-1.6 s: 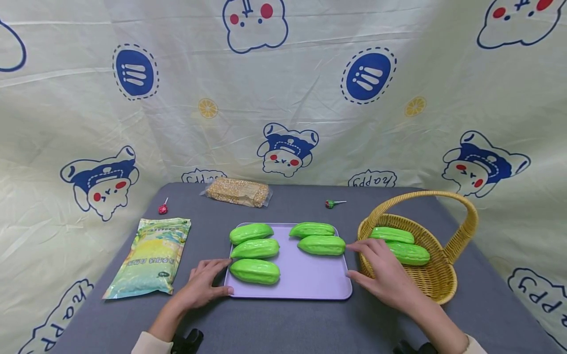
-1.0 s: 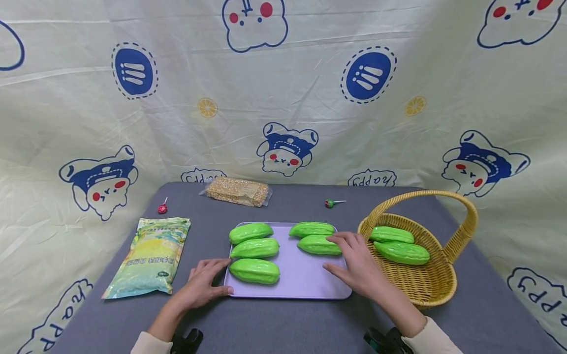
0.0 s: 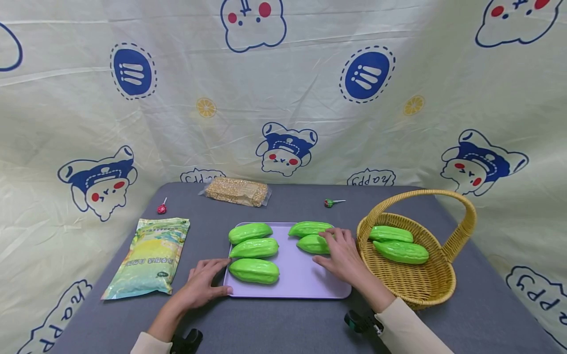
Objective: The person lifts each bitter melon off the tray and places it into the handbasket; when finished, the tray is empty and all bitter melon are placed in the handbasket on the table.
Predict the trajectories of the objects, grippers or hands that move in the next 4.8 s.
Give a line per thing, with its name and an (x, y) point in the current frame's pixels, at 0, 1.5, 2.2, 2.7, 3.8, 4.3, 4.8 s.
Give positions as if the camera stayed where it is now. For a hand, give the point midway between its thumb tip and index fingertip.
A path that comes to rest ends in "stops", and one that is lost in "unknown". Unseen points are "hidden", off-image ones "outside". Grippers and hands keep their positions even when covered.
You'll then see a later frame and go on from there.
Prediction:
green bitter melon: (319, 245) (316, 247) (315, 247) (315, 248) (331, 251) (350, 255) (373, 260)
right hand: (325, 244) (325, 244) (326, 245) (327, 246) (345, 250) (365, 255) (386, 260)

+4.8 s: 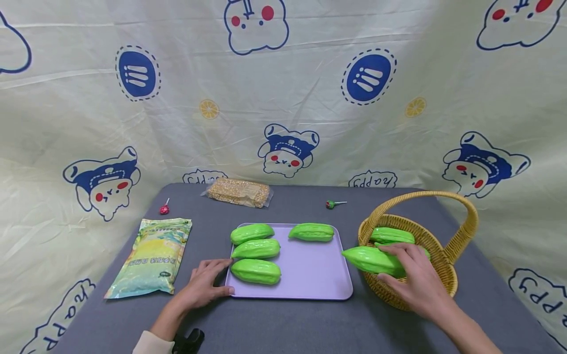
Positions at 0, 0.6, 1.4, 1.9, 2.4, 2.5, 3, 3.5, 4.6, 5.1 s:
green bitter melon: (374, 261) (397, 258) (404, 262) (405, 266) stops
right hand: (387, 261) (412, 260) (417, 262) (418, 266) (419, 269) (419, 269) (418, 269) (418, 268) (412, 259) (399, 257)

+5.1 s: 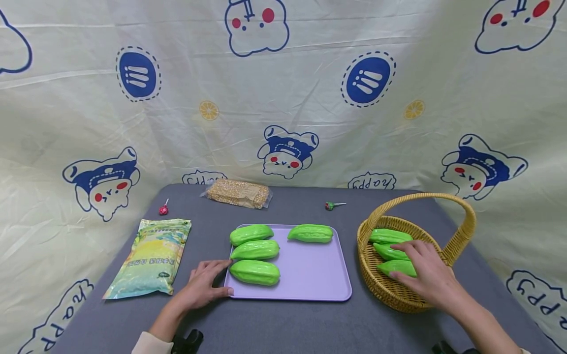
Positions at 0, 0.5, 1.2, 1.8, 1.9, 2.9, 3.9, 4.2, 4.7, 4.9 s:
right hand: (397, 259) (379, 261) (350, 253) (326, 246) (325, 244) (315, 233) stops

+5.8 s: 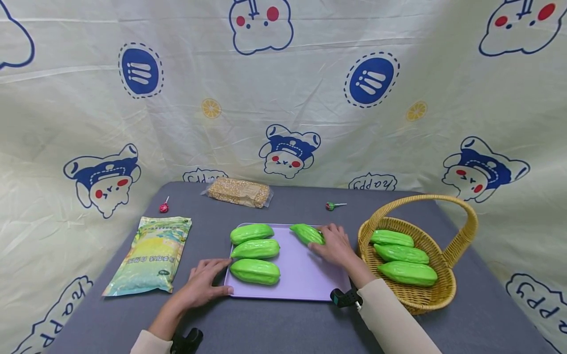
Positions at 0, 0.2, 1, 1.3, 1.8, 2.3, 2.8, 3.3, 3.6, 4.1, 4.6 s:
green bitter melon: (309, 236) (309, 236) (309, 238) (307, 237) (305, 242) (304, 246) (309, 247) (318, 252) (331, 256) (362, 267) (394, 274)
right hand: (322, 234) (322, 233) (323, 230) (320, 236) (315, 239) (316, 243) (320, 244) (330, 248) (342, 253) (372, 265) (402, 269)

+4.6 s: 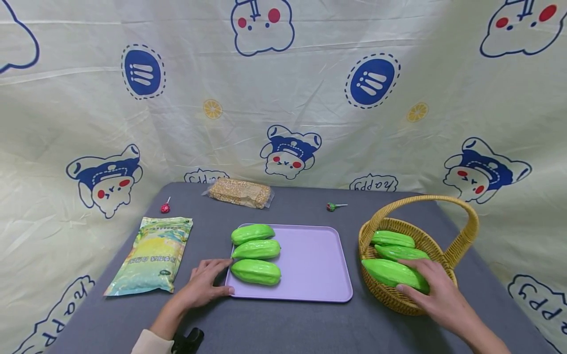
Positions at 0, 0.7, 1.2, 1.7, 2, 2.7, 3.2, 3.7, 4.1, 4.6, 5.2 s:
green bitter melon: (395, 274) (406, 280) (406, 285) (403, 286) (403, 287) (402, 287) (403, 288) stops
right hand: (403, 270) (415, 277) (415, 282) (412, 285) (411, 286) (407, 285) (410, 286) (401, 273) (376, 268) (333, 271) (296, 271)

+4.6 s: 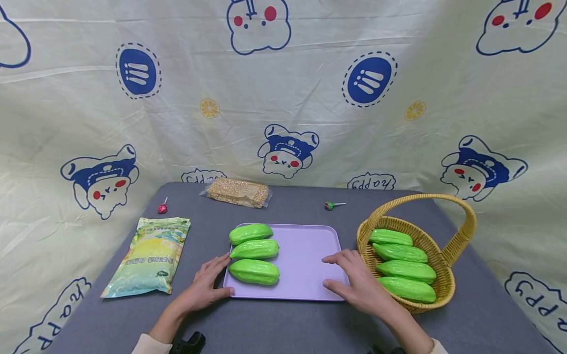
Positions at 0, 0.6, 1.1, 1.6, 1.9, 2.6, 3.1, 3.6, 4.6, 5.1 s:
green bitter melon: (254, 272) (254, 272) (254, 272) (254, 272) (253, 273) (251, 276) (265, 274) (288, 267) (339, 262) (365, 262)
right hand: (332, 270) (294, 271) (280, 268) (273, 261) (272, 263) (269, 271) (283, 270) (304, 266) (356, 263) (381, 263)

